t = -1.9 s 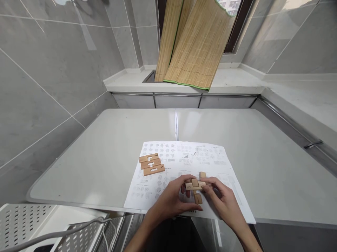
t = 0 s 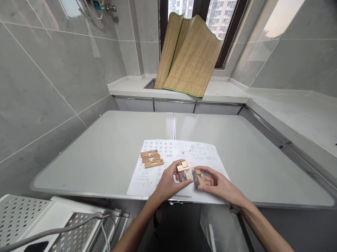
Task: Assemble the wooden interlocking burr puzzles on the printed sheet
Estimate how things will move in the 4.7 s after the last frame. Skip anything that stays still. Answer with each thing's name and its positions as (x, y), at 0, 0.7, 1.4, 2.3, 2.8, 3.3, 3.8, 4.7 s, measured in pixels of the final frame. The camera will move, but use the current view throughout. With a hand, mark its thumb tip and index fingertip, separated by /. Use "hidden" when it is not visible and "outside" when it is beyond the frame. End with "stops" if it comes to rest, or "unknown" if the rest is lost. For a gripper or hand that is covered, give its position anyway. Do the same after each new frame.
light notched wooden block: (187, 172) (192, 178) (189, 177) (202, 158) (211, 147) (211, 151) stops
light notched wooden block: (200, 178) (193, 179) (189, 175) (202, 158) (210, 147) (211, 151) stops
light notched wooden block: (185, 167) (190, 174) (187, 173) (201, 157) (211, 147) (212, 150) stops
left hand: (192, 182)/(185, 162) (194, 191)/(191, 168) (195, 189)/(190, 166) (191, 184)/(185, 164) (188, 181)/(188, 171) (187, 180)/(188, 173) (164, 170)/(164, 165) (148, 160)/(146, 155)
right hand: (199, 187)/(193, 170) (194, 181)/(186, 180) (191, 165)/(183, 171) (203, 154)/(202, 160) (216, 143)/(217, 153) (207, 168)/(207, 175) stops

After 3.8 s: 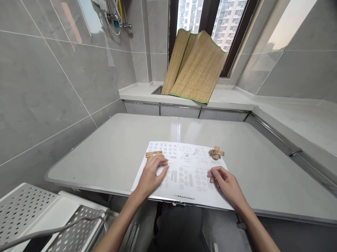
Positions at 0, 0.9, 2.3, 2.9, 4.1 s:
flat slotted wooden slat with dark mark: (163, 163) (160, 167) (172, 161) (183, 170) (186, 168)
flat notched wooden slat: (155, 157) (158, 162) (179, 159) (190, 162) (179, 168)
flat notched wooden slat: (154, 153) (155, 157) (157, 162) stops
left hand: (168, 168)/(168, 163) (153, 158)/(151, 155) (168, 165)/(167, 170) (181, 170)/(179, 176) (179, 171)/(178, 178)
right hand: (213, 169)/(210, 176) (212, 169)/(211, 177) (183, 164)/(184, 166) (196, 166)/(186, 163) (179, 177)/(178, 159)

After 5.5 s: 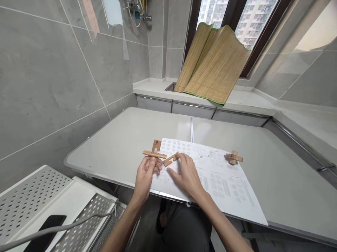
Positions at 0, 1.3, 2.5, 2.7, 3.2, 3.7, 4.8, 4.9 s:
flat slotted wooden slat with dark mark: (156, 149) (191, 156) (211, 170) (234, 163) (243, 167) stops
flat notched wooden slat: (155, 155) (190, 162) (209, 171) (233, 167) (244, 169) stops
flat notched wooden slat: (171, 160) (207, 166) (211, 170) (234, 163) (242, 166) stops
left hand: (156, 157)/(158, 159) (192, 167)/(190, 168) (198, 182)/(198, 188) (179, 167)/(180, 169) (164, 164)/(164, 161) (165, 163)/(165, 161) stops
right hand: (170, 167)/(175, 154) (204, 175)/(204, 157) (208, 177)/(209, 163) (226, 172)/(233, 161) (240, 173)/(251, 167) (260, 178)/(259, 180) (255, 176)/(255, 181) (255, 176)/(255, 181)

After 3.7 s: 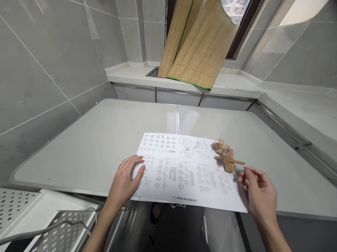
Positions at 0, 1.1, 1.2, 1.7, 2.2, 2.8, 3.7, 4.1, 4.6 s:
light notched wooden block: (221, 146) (221, 146) (221, 146) (221, 146) (221, 146) (221, 146) (221, 146) (215, 146) (186, 146)
light notched wooden block: (220, 147) (220, 147) (220, 147) (220, 147) (220, 147) (220, 147) (220, 147) (215, 146) (186, 145)
light notched wooden block: (221, 146) (221, 146) (221, 146) (221, 146) (221, 146) (221, 146) (221, 146) (214, 145) (185, 145)
right hand: (245, 169)/(244, 171) (240, 169)/(240, 172) stops

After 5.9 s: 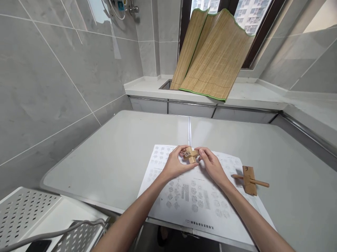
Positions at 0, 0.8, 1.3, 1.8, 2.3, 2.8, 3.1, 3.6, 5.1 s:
light notched wooden block: (191, 155) (188, 154) (188, 153) (190, 157) (191, 157) (194, 153) (193, 152) (198, 151) (193, 156)
light notched wooden block: (188, 154) (186, 153) (186, 155) (189, 161) (189, 162) (192, 156) (192, 156) (184, 158) (184, 157)
light notched wooden block: (192, 153) (190, 152) (190, 152) (192, 157) (192, 158) (192, 153) (190, 153) (186, 149) (181, 152)
left hand: (197, 165)/(191, 150) (196, 163)/(189, 149) (196, 163)/(189, 146) (198, 170)/(193, 149) (199, 169)/(193, 149) (189, 155)/(187, 159) (187, 153)/(187, 160) (180, 147)/(180, 158) (186, 163)/(182, 146)
right hand: (200, 150)/(195, 152) (192, 161)/(190, 157) (193, 162)/(191, 155) (199, 153)/(187, 152) (199, 153)/(188, 154) (200, 153)/(195, 150) (200, 153)/(196, 148) (195, 154)/(200, 147) (194, 160)/(192, 151)

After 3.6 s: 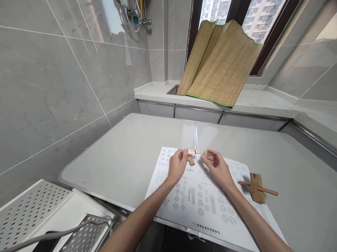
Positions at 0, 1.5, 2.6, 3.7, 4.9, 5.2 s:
light notched wooden block: (205, 154) (200, 159) hidden hidden (172, 152) (172, 152)
light notched wooden block: (191, 160) (191, 159) hidden hidden (167, 151) (167, 151)
light notched wooden block: (193, 152) (189, 154) hidden hidden (162, 151) (162, 151)
flat slotted wooden slat with dark mark: (257, 188) (257, 188) (257, 188) (260, 183) (204, 163) (204, 163)
flat notched wooden slat: (260, 188) (260, 188) (260, 188) hidden (204, 162) (204, 162)
flat notched wooden slat: (255, 187) (255, 187) (255, 187) hidden (205, 159) (205, 158)
left hand: (188, 149)/(187, 160) (193, 165)/(190, 148) (185, 158)/(188, 151) (174, 157)/(177, 147) (214, 175)/(206, 150) (214, 175)/(207, 152)
right hand: (202, 157)/(207, 151) (201, 163)/(199, 155) (203, 167)/(199, 158) (254, 181)/(247, 172) (212, 157)/(211, 164) (211, 159)/(209, 164)

